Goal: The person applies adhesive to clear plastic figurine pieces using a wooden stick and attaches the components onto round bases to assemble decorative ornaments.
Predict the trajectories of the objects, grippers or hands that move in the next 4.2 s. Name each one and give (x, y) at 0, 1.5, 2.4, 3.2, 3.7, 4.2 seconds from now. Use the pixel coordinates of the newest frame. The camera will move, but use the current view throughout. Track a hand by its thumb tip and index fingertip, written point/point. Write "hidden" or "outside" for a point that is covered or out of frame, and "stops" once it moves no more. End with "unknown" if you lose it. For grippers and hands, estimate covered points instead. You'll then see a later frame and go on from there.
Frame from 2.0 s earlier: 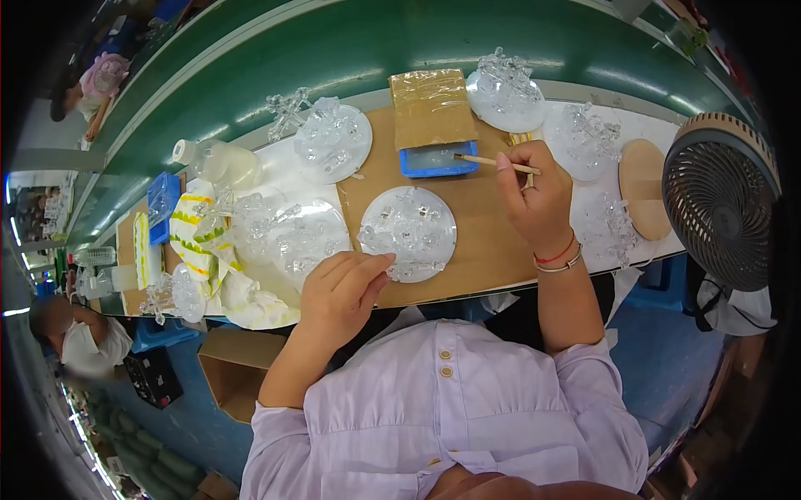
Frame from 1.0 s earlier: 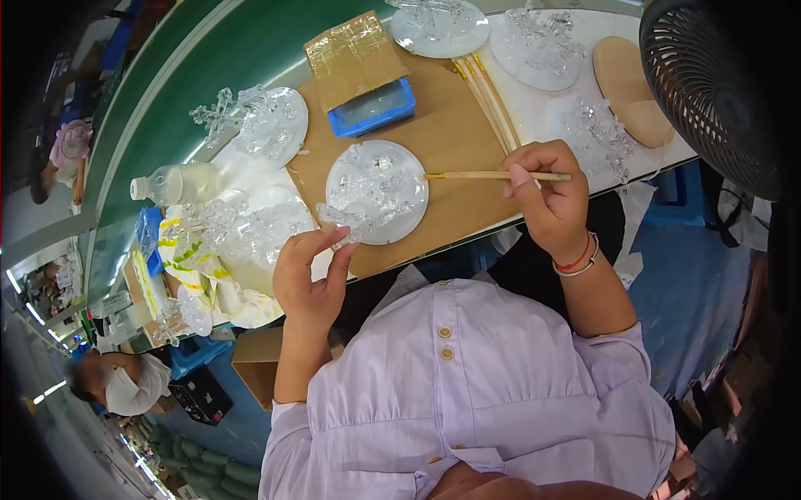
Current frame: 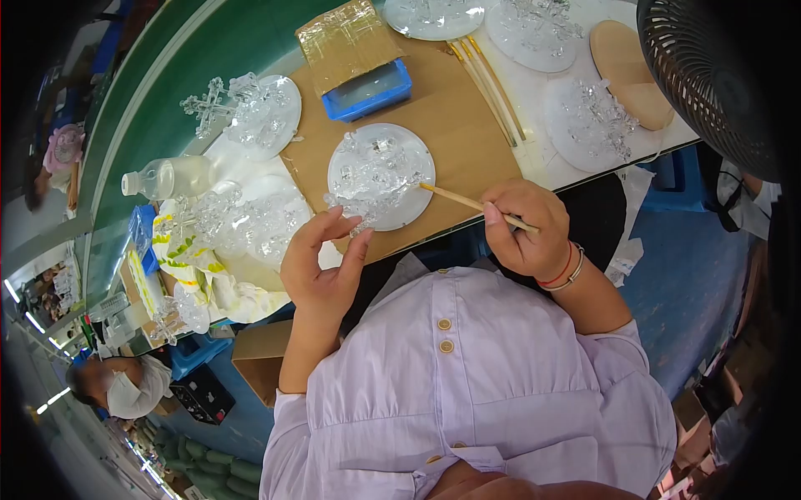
wooden glue brush: (479, 206) (487, 214) (496, 203) (478, 211) (485, 195) (525, 171)
clear cross ornament on round base: (380, 177) (396, 176) (399, 177) (396, 191) (397, 192) (379, 195)
left hand: (365, 232)/(336, 210) (397, 228)/(364, 199) (374, 212)/(366, 191) (392, 229)/(378, 211) (392, 229)/(377, 210) (386, 225)/(364, 210)
right hand: (487, 207)/(495, 207) (496, 210)/(501, 215) (504, 205)/(509, 207) (489, 214)/(493, 213) (492, 194)/(497, 195) (535, 183)/(535, 182)

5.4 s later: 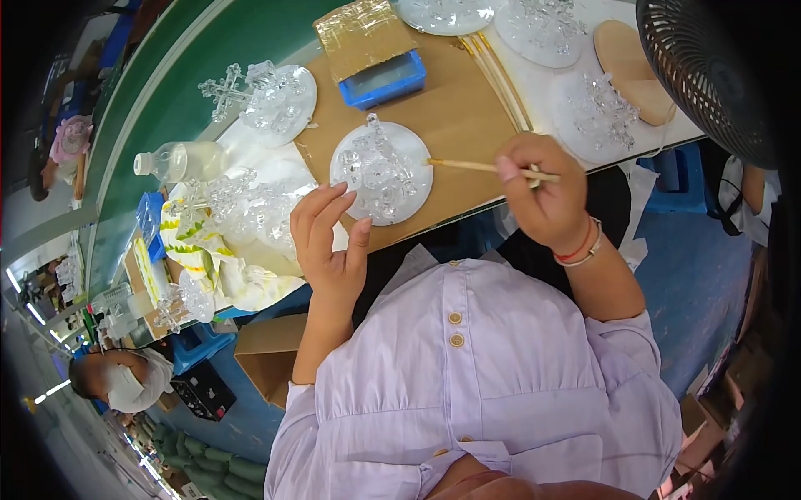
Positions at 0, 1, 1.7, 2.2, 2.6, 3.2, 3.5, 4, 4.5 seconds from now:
wooden glue brush: (492, 169) (469, 145) (469, 152) (480, 185) (471, 182) (484, 172) (488, 172) (486, 166) (496, 198)
clear cross ornament on round base: (380, 172) (395, 170) (395, 168) (399, 174) (402, 176) (403, 177) (405, 177) (412, 178) (415, 178)
left hand: (370, 215)/(354, 196) (385, 212)/(375, 196) (387, 211)/(375, 195) (399, 209)/(387, 197) (403, 209)/(391, 198) (399, 207)/(393, 198) (405, 205)/(399, 195) (408, 204)/(401, 196) (413, 200)/(405, 192)
right hand: (506, 162)/(509, 165) (469, 142)/(477, 140) (472, 150)/(481, 145) (484, 179)/(492, 180) (476, 176)/(484, 177) (491, 172)/(497, 173) (494, 168)/(500, 171) (491, 162)/(499, 163) (496, 195)/(507, 198)

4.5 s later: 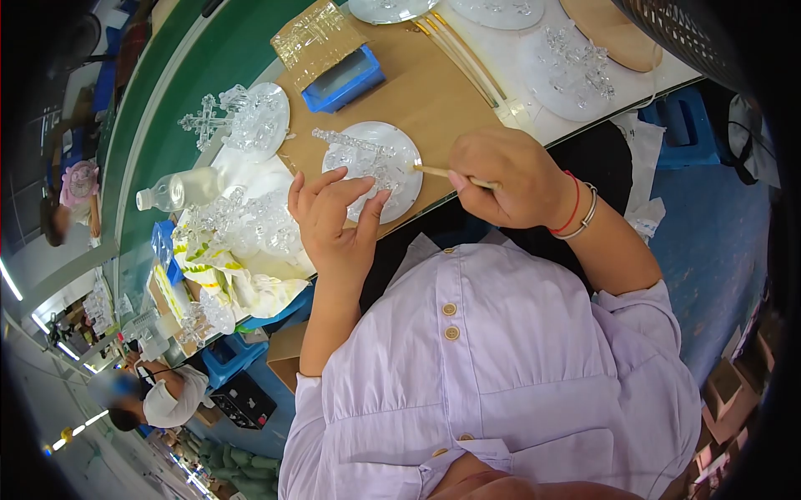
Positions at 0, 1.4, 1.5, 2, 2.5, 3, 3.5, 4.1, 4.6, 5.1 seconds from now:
wooden glue brush: (456, 176) (444, 171) (440, 162) (493, 82) outside outside (377, 7) (406, 65) (391, 56) (364, 56)
clear cross ornament on round base: (372, 171) (365, 173) (364, 173) (368, 174) outside outside outside stops
clear cross ornament on round base: (268, 227) (268, 227) (268, 227) (268, 227) (268, 227) (268, 227) (268, 227) (244, 234) (338, 174) (346, 161)
right hand: (456, 173)/(466, 174) (451, 168)/(453, 168) (443, 159)/(448, 159) (516, 69)/(523, 73) (610, 69)/(625, 25) (498, 34)/(486, 2) (488, 50)/outside (489, 87)/(486, 60) (431, 51)/(430, 36) (387, 42)/(395, 32)

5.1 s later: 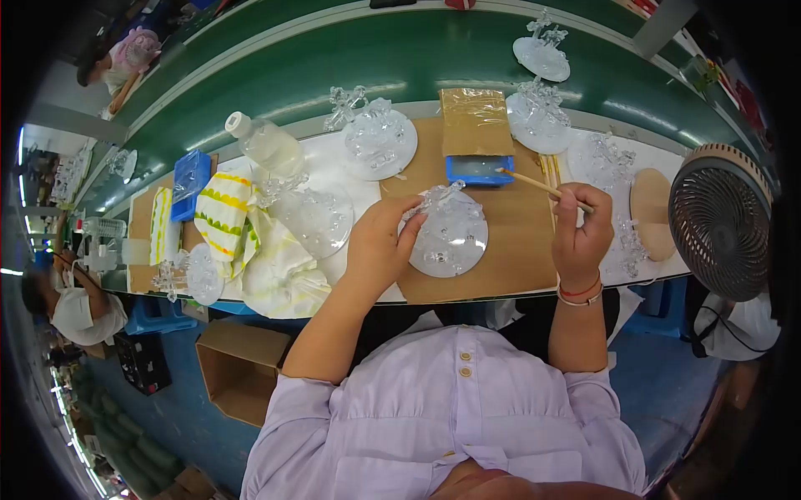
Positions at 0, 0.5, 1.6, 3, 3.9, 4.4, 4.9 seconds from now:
wooden glue brush: (546, 189) (538, 186) (591, 183) (625, 187) (615, 192) (615, 194) (623, 208)
cardboard cover wrapped in striped cloth: (163, 225) (163, 225) (163, 225) (163, 225) (139, 230) (135, 239) (135, 239)
blue tray covered in plastic film: (190, 185) (190, 185) (190, 185) (190, 185) (190, 185) (190, 185) (157, 204)
left hand: (421, 221)/(417, 201) (332, 285)/(328, 278) (140, 271)/(147, 272) (145, 240)/(150, 241) (126, 244)/(129, 251) (136, 211)/(124, 204) (164, 191)/(134, 186)
right hand: (567, 195)/(573, 191) (569, 196)/(573, 190) (653, 211)/(640, 203) (675, 220)/(667, 208) (661, 219)/(656, 212) (664, 223)/(651, 217) (667, 238)/(658, 229)

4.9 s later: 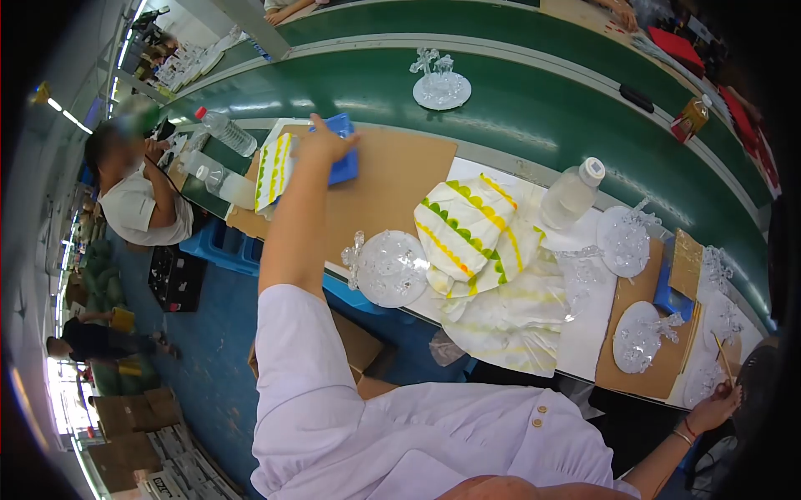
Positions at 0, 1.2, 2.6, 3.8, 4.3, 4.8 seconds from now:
wooden glue brush: (725, 361) (720, 363) (714, 355) (710, 383) (704, 381) (722, 370)
clear cross ornament on round base: (390, 267) (330, 221) stops
clear cross ornament on round base: (442, 86) (442, 86) (442, 86) (593, 139) (480, 104) (458, 183)
crumpled yellow and green striped cloth: (486, 260) (486, 260) (467, 276) (486, 273) stops
left hand: (362, 141)/(316, 111) (311, 220)/(307, 212) (434, 310)/(441, 304) (614, 107)/(612, 109) (472, 58)/(479, 59) (614, 239)/(623, 224)
right hand: (737, 390)/(734, 382) (733, 391)/(728, 385) (728, 381)/(723, 378) (728, 399)/(723, 397) (725, 404)/(721, 399) (736, 400)/(733, 395)

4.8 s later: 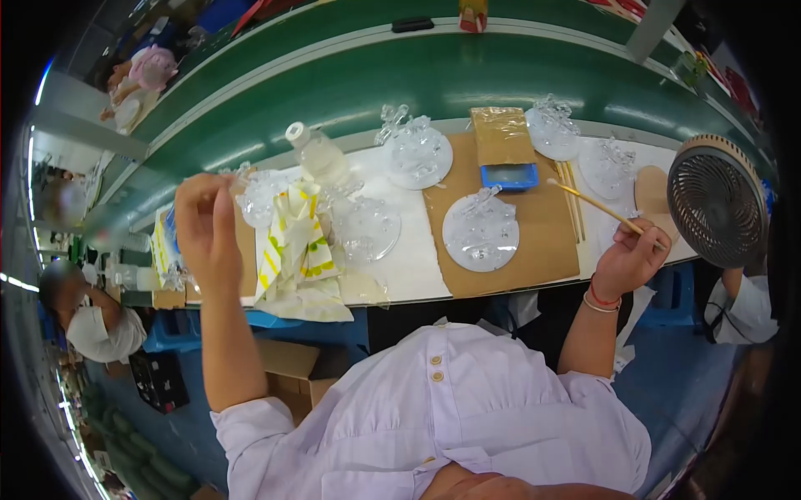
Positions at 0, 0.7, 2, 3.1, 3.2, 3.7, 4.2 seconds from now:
wooden glue brush: (603, 209) (628, 265) (587, 197) (548, 162) (548, 165) (573, 175) (564, 257)
clear cross ornament on round base: (481, 231) (481, 231) (481, 231) (486, 225) (485, 223) (488, 221) (492, 217)
left hand: (226, 196)/(220, 184) outside outside (463, 225)/(457, 207) (461, 219)/(456, 207) (460, 218)/(452, 205) (448, 218)/(447, 205)
right hand: (656, 231)/(647, 228) (666, 284)/(665, 279) (621, 202)/(621, 199) (554, 158)/(561, 159) (552, 158)/(560, 159) (601, 169)/(601, 174) (586, 267)/(592, 269)

